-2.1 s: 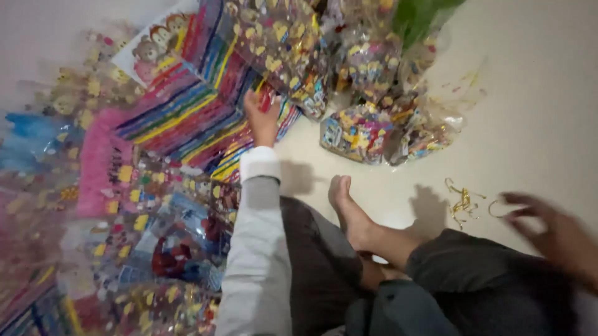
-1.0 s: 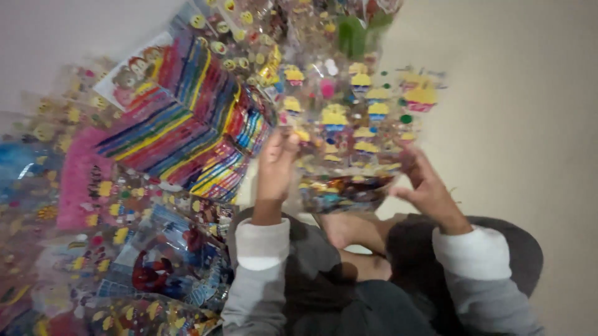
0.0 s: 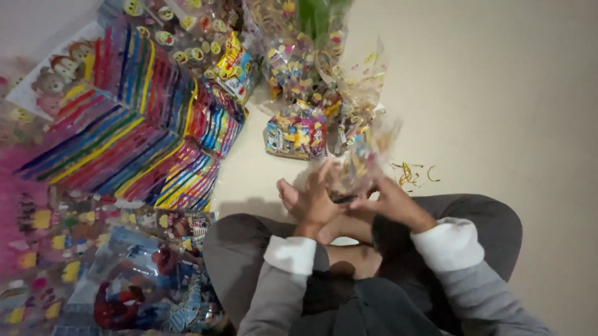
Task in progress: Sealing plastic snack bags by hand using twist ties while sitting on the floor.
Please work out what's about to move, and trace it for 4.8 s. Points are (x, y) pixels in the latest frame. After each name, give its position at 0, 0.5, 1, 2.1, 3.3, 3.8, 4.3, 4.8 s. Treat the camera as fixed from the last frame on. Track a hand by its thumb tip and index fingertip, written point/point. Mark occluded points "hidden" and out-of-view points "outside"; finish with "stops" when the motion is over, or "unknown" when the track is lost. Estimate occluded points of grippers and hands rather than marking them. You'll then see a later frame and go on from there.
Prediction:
clear cupcake-print snack bag: (360, 168) (341, 191) (353, 186) (377, 178) (357, 174) (362, 161) (360, 161) (356, 154)
left hand: (357, 206)/(330, 154) (286, 178)/(306, 179) (368, 191)/(358, 181) (374, 200)/(363, 177) (305, 170)/(301, 174) (361, 168)/(356, 159) (350, 175)/(348, 165) (353, 162)/(351, 158)
right hand: (353, 210)/(361, 195) (352, 212)/(344, 190) (359, 200)/(348, 178) (434, 157)/(432, 132) (366, 170)/(363, 145) (464, 152)/(461, 145) (425, 152)/(432, 146) (427, 155)/(429, 150)

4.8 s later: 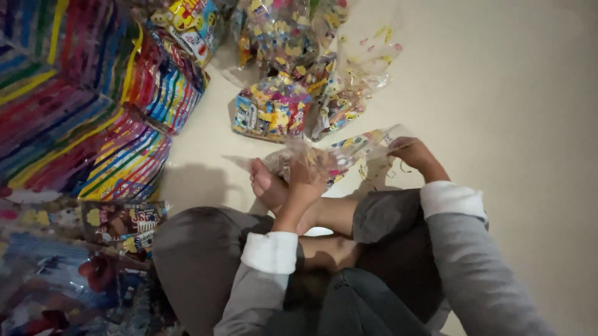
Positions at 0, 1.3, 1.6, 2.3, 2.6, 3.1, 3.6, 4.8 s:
clear cupcake-print snack bag: (329, 157) (323, 169) (323, 166) (329, 169) (331, 165) (328, 161) (330, 167) (329, 161)
gold twist tie: hidden hidden (331, 184) (358, 185) (358, 189) (348, 178) (347, 180) (340, 182)
left hand: (325, 165)/(323, 161) (328, 178)/(317, 166) (328, 178)/(313, 163) (330, 186)/(324, 174) (332, 183)/(325, 170) (331, 180)/(323, 166) (328, 184)/(321, 168) (340, 187)/(311, 143)
right hand: (387, 155)/(389, 150) (332, 175)/(340, 182) (330, 181)/(331, 187) (365, 181)/(364, 188) (368, 178)/(365, 188) (349, 181)/(354, 181) (350, 182)/(351, 183) (335, 177)/(338, 176)

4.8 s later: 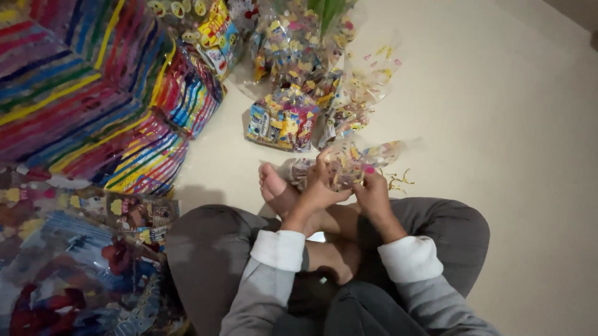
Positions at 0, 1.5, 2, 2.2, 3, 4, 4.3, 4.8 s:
clear cupcake-print snack bag: (344, 166) (343, 158) (343, 154) (343, 155) (332, 162) (333, 167) (330, 160) (323, 157)
gold twist tie: (352, 187) (337, 170) (338, 169) (339, 170) (337, 178) (332, 179) stops
left hand: (352, 191)/(328, 148) (339, 173)/(331, 163) (338, 170)/(339, 170) (341, 172)/(340, 174) (333, 175)/(326, 183) (336, 170)/(324, 162) (329, 169)/(320, 173) (332, 173)/(319, 177)
right hand: (349, 182)/(351, 182) (340, 173)/(346, 182) (337, 168)/(347, 173) (339, 169)/(346, 171) (337, 182)/(341, 179) (330, 183)/(340, 177) (330, 186)/(340, 175) (329, 183)/(335, 178)

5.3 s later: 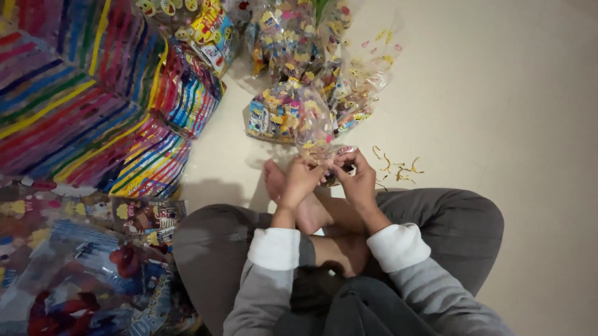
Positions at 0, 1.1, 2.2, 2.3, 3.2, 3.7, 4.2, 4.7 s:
clear cupcake-print snack bag: (323, 147) (312, 145) (310, 145) (311, 146) (315, 151) (316, 154) (315, 149) (315, 156)
left hand: (328, 165)/(328, 170) (327, 160)/(327, 179) (330, 159)/(325, 167) (333, 159)/(321, 165) (325, 162)/(325, 182) (337, 171)/(287, 166) (331, 165)/(325, 166) (332, 171)/(326, 161)

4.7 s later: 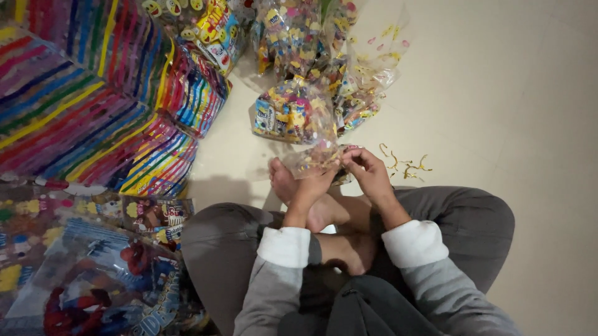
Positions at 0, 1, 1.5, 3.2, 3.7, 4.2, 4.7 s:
clear cupcake-print snack bag: (321, 154) (319, 150) (323, 154) (322, 153) (317, 152) (324, 166) (332, 152)
left hand: (339, 169)/(333, 159) (346, 164)/(318, 153) (341, 164)/(328, 140) (334, 159)/(295, 162) (346, 166)/(325, 163) (303, 154)/(283, 161) (339, 160)/(335, 161)
right hand: (342, 163)/(342, 157) (345, 160)/(346, 161) (348, 164)/(348, 159) (342, 165)/(348, 157) (342, 162)/(344, 160) (354, 155)/(353, 156) (352, 160)/(351, 158)

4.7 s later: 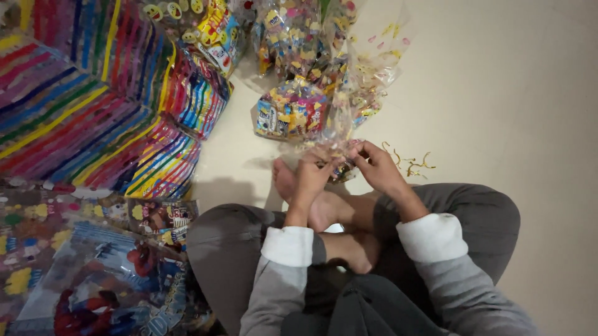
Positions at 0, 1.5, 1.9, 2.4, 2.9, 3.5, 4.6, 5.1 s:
clear cupcake-print snack bag: (333, 151) (318, 141) (318, 141) (319, 146) (318, 153) (322, 153) (318, 145) (319, 144)
left hand: (340, 159)/(337, 160) (353, 157)/(341, 160) (343, 164)/(337, 164) (347, 160)/(335, 154) (328, 166)/(315, 159) (344, 174)/(333, 167) (347, 160)/(340, 182) (344, 163)/(343, 178)

